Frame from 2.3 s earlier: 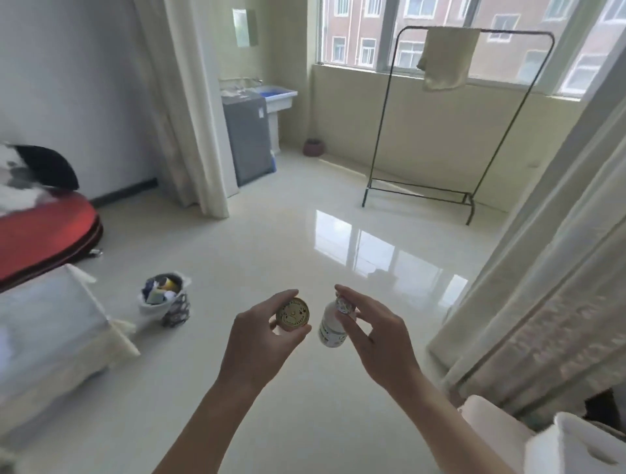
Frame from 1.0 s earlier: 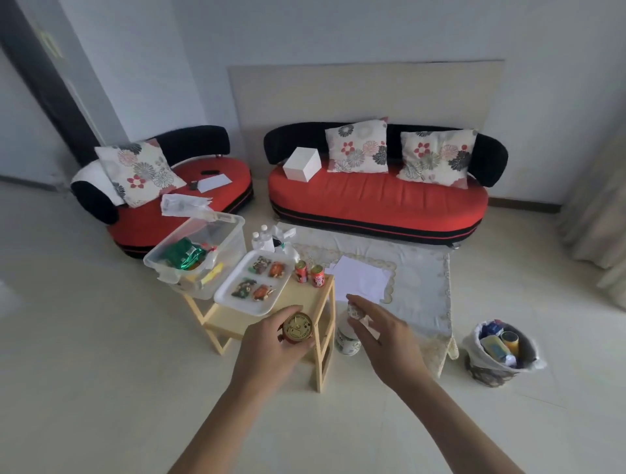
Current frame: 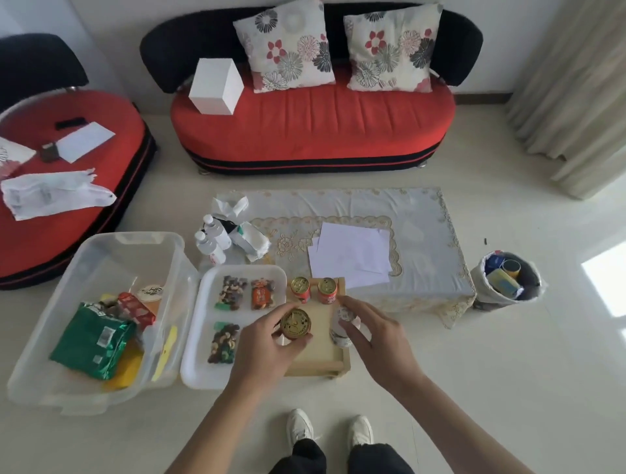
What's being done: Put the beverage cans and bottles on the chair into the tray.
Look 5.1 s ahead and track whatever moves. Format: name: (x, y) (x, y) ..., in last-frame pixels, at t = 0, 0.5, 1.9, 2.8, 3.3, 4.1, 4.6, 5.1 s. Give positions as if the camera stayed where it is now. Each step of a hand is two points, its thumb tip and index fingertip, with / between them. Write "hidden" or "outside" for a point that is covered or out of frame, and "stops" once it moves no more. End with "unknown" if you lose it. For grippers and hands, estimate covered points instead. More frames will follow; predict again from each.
red can with gold lid: (294, 324) (298, 306) (299, 303) hidden hidden hidden hidden hidden
small white drink bottle: (342, 326) (323, 305) (323, 311) (323, 311) hidden hidden hidden hidden
left hand: (313, 337)/(302, 304) (311, 313)/(301, 290) (308, 312)/(291, 285) (466, 308)/(459, 228) unknown
right hand: (345, 322)/(340, 293) (324, 304)/(322, 288) (326, 307)/(329, 284) (513, 330)/(582, 293) unknown

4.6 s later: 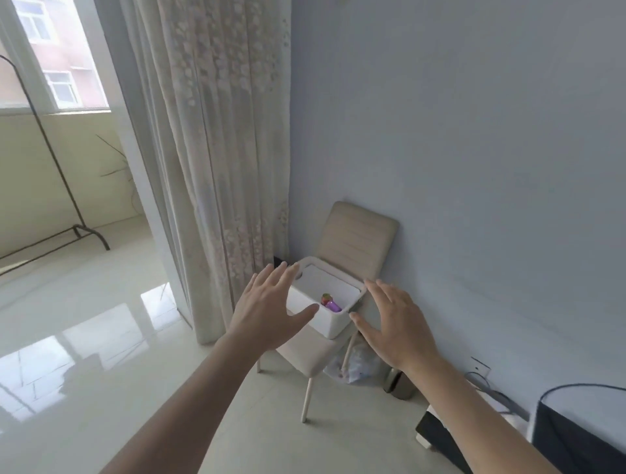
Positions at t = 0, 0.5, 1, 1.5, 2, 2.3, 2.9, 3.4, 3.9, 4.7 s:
red can with gold lid: (326, 299) (326, 299) (326, 299) (326, 299) (326, 299) (326, 299) (326, 299) (328, 300) (326, 286) (330, 203)
purple drink carton: (334, 306) (334, 306) (334, 306) (334, 306) (334, 306) (334, 306) (334, 304) (336, 304) (335, 291) (341, 204)
left hand: (317, 301)/(296, 258) (304, 281)/(296, 251) (324, 248)/(322, 227) (326, 246)/(329, 231) (320, 268)/(328, 257) (320, 289)/(330, 278) (323, 302)/(335, 290) (324, 303)/(334, 296) (326, 291)/(332, 283) (330, 209)/(335, 197)
right hand: (354, 309)/(368, 278) (335, 288)/(352, 269) (343, 256)/(356, 247) (342, 259)/(356, 255) (329, 280)/(343, 278) (328, 295)/(342, 291) (328, 310)/(336, 296) (334, 309)/(337, 298) (334, 292)/(340, 288) (342, 204)/(348, 198)

